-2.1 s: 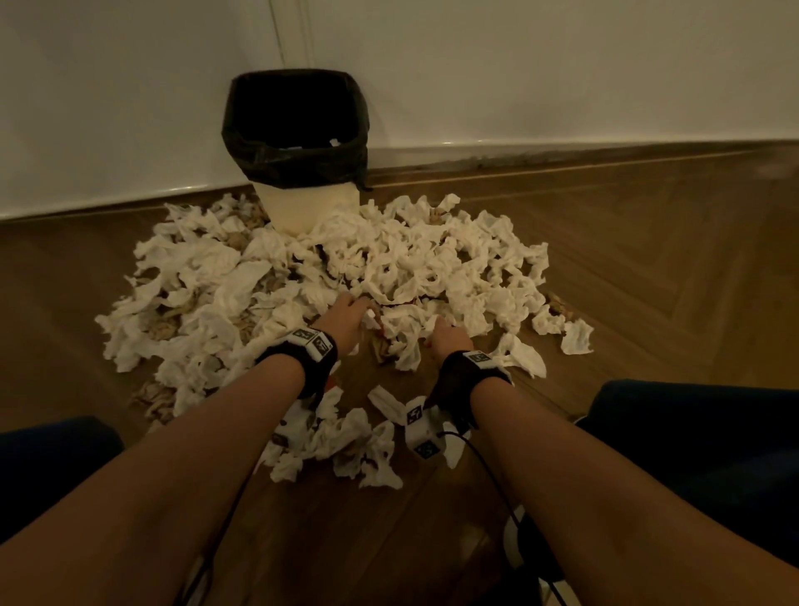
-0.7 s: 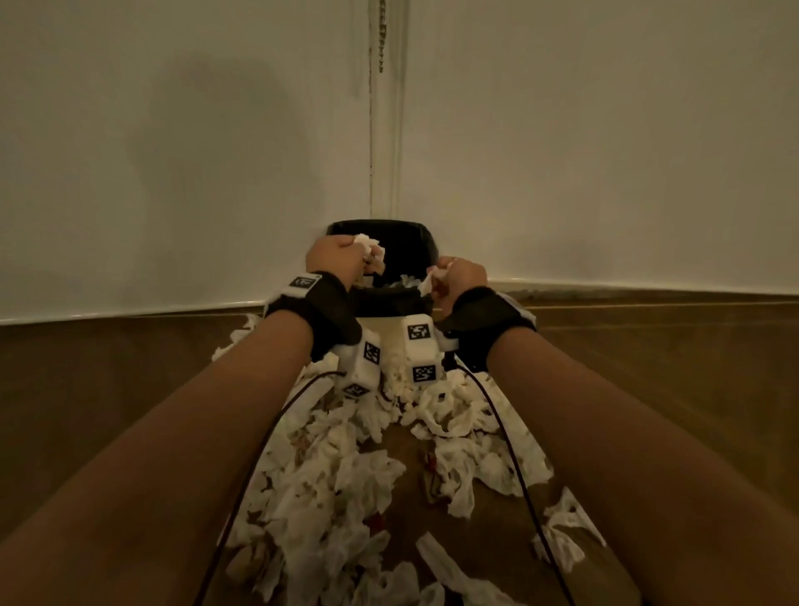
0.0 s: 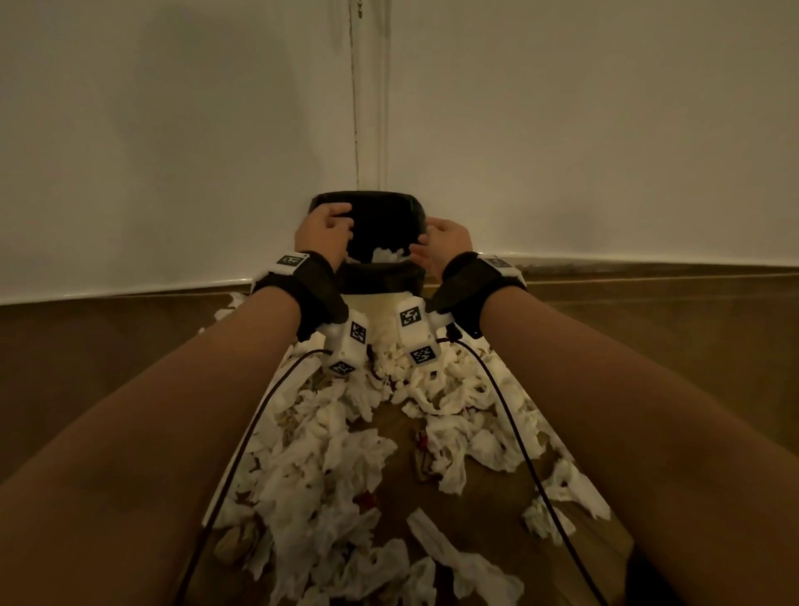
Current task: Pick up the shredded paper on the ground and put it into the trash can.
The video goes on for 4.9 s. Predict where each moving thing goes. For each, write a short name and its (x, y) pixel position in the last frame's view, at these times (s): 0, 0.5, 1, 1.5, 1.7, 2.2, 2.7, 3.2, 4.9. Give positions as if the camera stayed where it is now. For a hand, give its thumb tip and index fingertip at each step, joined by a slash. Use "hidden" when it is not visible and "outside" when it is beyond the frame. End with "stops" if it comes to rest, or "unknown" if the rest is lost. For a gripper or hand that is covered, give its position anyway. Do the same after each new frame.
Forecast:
crumpled white paper: (447, 455) (447, 455) (457, 454) (447, 455) (449, 440) (443, 448) (431, 433) (416, 409) hidden
crumpled white paper: (547, 520) (547, 520) (547, 520) (547, 520) (602, 504) (553, 492) (549, 486) hidden hidden
left hand: (338, 220)/(347, 206) (363, 343)/(379, 343) (435, 473)/(450, 449) (440, 479)/(437, 463) (438, 457)/(437, 442) (440, 436)/(436, 435) (434, 439)/(424, 430) (428, 376)/(424, 419) (360, 207)/(345, 233)
right hand: (429, 234)/(424, 224) (455, 327)/(442, 333) (477, 444)/(475, 454) (513, 458)/(511, 454) (534, 478)/(557, 471) (515, 488)/(504, 476) (505, 479)/(507, 477) (511, 443)/(513, 445) (404, 231)/(404, 227)

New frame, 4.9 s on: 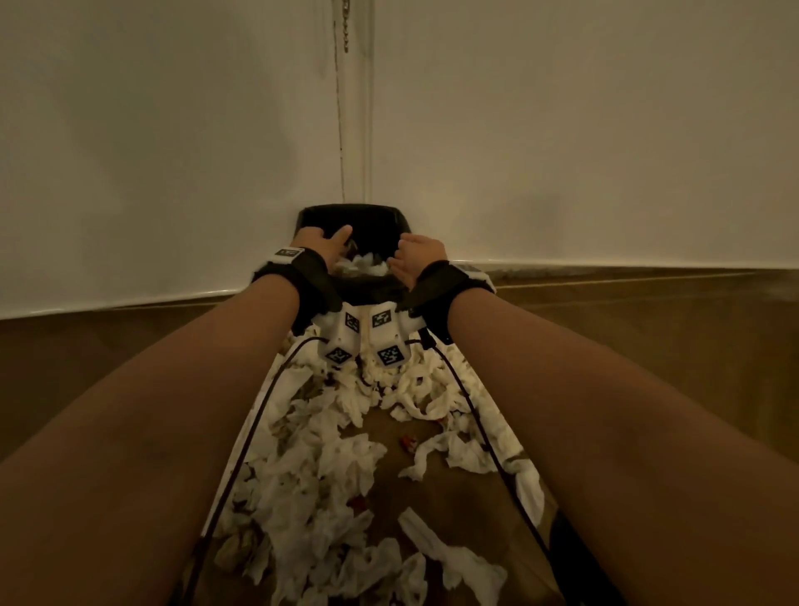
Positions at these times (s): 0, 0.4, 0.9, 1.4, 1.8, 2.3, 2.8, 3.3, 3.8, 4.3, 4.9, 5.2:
long white paper strip: (452, 556) (452, 556) (452, 556) (492, 592) (476, 578) (473, 547) (452, 529) (433, 455) (387, 346) (326, 262) hidden hidden
crumpled white paper: (528, 490) (528, 490) (528, 490) (528, 490) (528, 476) (507, 482) (486, 520) (486, 430) (463, 303) (429, 247) hidden hidden
left hand: (353, 228)/(338, 252) (348, 267)/(370, 289) (444, 468)/(447, 461) (484, 563)/(462, 509) (459, 538)/(454, 513) (457, 521)/(463, 506) (433, 496)/(450, 496) (419, 442)/(428, 426) (361, 323)/(371, 335) (339, 265)/(330, 257) (352, 238)/(337, 226) (346, 285)/(364, 305)
right hand: (395, 251)/(395, 245) (437, 296)/(418, 296) (530, 417)/(523, 410) (547, 489)/(538, 483) (523, 501)/(515, 493) (508, 520)/(515, 502) (493, 527)/(501, 540) (489, 437)/(486, 428) (458, 318)/(459, 303) (418, 246)/(415, 245) (387, 253)/(397, 237) (426, 291)/(417, 299)

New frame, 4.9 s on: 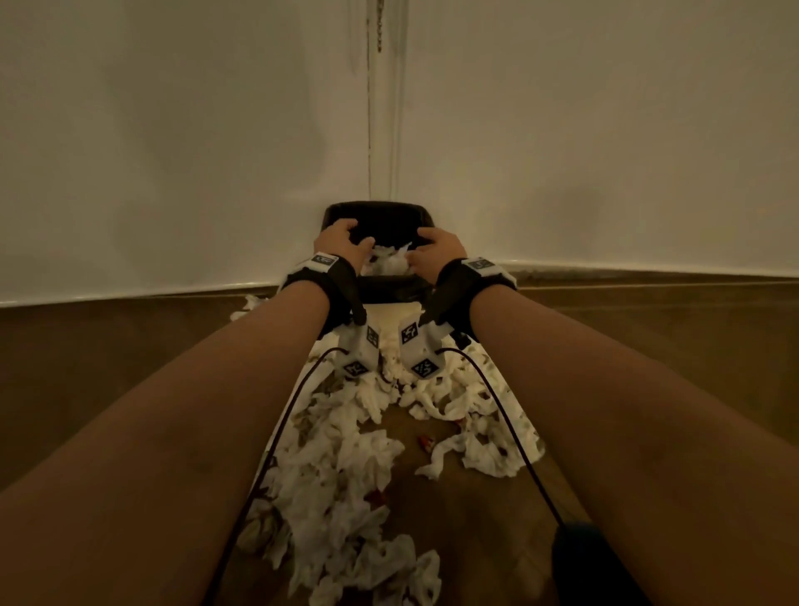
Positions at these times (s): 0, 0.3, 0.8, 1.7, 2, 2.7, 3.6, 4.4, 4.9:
crumpled white paper: (385, 560) (385, 560) (385, 560) (408, 549) (404, 521) (418, 477) (408, 423) (383, 278) (374, 241)
crumpled white paper: (422, 578) (422, 578) (422, 578) (422, 578) (422, 578) (414, 594) hidden hidden (434, 264)
left hand: (369, 236)/(355, 223) (362, 283)/(379, 302) (391, 476)/(394, 472) (389, 548)/(389, 529) (383, 521)/(398, 492) (409, 484)/(400, 454) (401, 436)/(414, 411) (380, 280)/(389, 274) (386, 238)/(375, 231)
right hand: (403, 252)/(414, 235) (441, 291)/(432, 298) (426, 458)/(423, 453) (421, 571)/(435, 525) (407, 597)/(421, 517) (417, 587)/(412, 556) (483, 457)/(472, 449) (481, 305)/(497, 274) (436, 263)/(437, 257)

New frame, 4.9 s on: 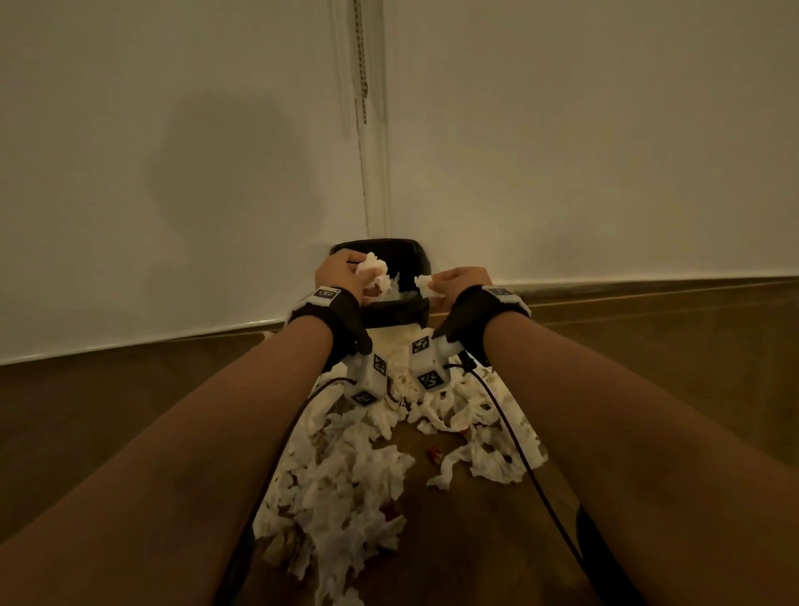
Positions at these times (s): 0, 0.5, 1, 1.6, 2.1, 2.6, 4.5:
crumpled white paper: (487, 459) (487, 459) (487, 459) (487, 459) (487, 459) (488, 466) (474, 356)
left hand: (382, 267)/(372, 262) (364, 268)/(363, 270) (393, 361)/(406, 366) (455, 474)/(449, 442) (451, 475)/(450, 462) (442, 463)/(446, 463) (401, 369)/(403, 348)
right hand: (427, 285)/(428, 280) (410, 286)/(410, 282) (455, 344)/(451, 344) (530, 435)/(522, 423) (529, 443)/(534, 428) (513, 476)/(511, 447) (473, 355)/(468, 342)

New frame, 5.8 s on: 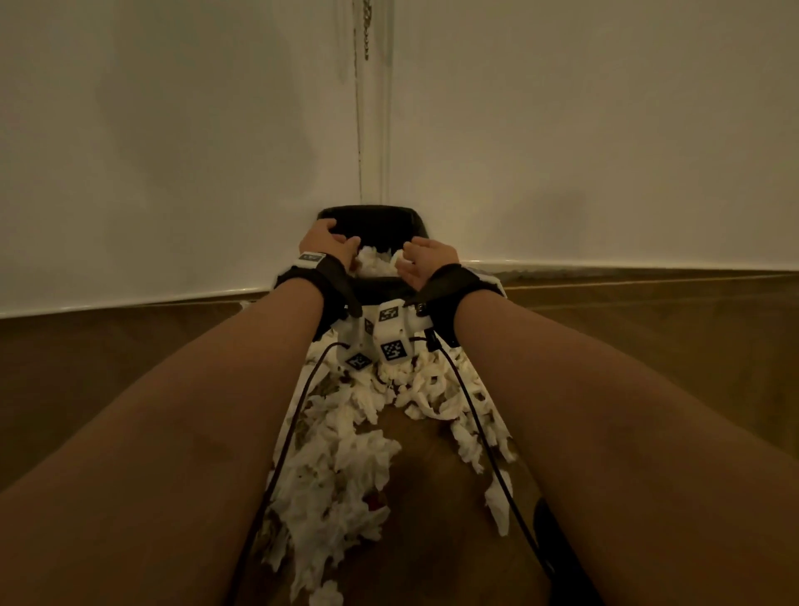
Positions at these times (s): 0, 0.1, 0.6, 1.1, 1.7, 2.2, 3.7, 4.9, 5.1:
crumpled white paper: hidden hidden hidden (467, 448) (472, 445) (458, 450) (373, 266) hidden hidden
small white paper piece: (498, 502) (498, 502) (498, 502) (498, 502) (513, 486) (525, 474) (406, 273) hidden hidden
left hand: (356, 235)/(334, 224) (354, 238)/(344, 239) (391, 350)/(406, 360) (443, 438)/(451, 439) (463, 465)/(484, 445) (460, 467)/(457, 453) (369, 266)/(365, 262) (382, 388)/(391, 390) (393, 458)/(393, 437)
right hand: (402, 249)/(404, 243) (406, 252)/(405, 252) (487, 336)/(476, 339) (507, 450)/(507, 441) (478, 507)/(468, 492) (523, 476)/(522, 458) (405, 274)/(409, 266) (452, 371)/(434, 376) (447, 401)/(429, 405)

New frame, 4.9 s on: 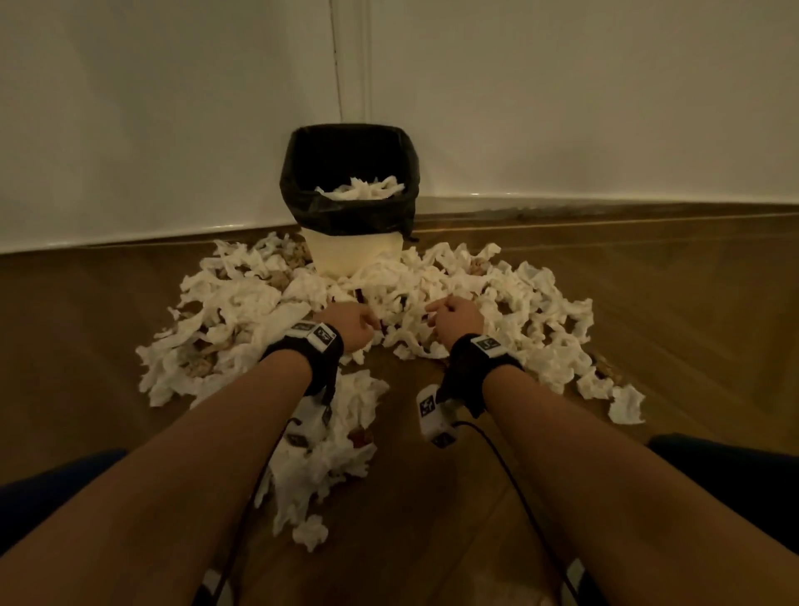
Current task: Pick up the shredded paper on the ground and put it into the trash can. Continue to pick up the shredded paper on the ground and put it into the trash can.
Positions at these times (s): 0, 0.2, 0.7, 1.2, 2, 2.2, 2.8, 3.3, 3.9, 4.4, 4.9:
large crumpled white paper: (358, 396) (358, 396) (359, 409) (359, 358) (357, 351) (354, 346) (357, 328) (351, 312) (352, 267) (339, 141) (338, 84)
red and brown scrap: (360, 437) (360, 437) (360, 437) (370, 414) (387, 389) (391, 374) (409, 340) (412, 329) (416, 262) (416, 154) (387, 94)
left hand: (369, 325)/(378, 327) (381, 397)/(382, 377) (366, 386)/(373, 376) (364, 338)/(367, 319) (332, 322)/(353, 315) (333, 316)/(351, 310) (341, 315)/(346, 305) (332, 311)/(339, 289) (338, 252)/(334, 245) (322, 120)/(311, 118) (324, 66)/(306, 59)
right hand: (444, 307)/(424, 312) (439, 339)/(420, 344) (423, 355)/(404, 361) (366, 418)/(372, 403) (390, 385)/(385, 386) (384, 364)/(385, 377) (411, 337)/(406, 323) (421, 325)/(413, 307) (410, 262)/(418, 248) (410, 168)/(416, 143) (384, 97)/(392, 83)

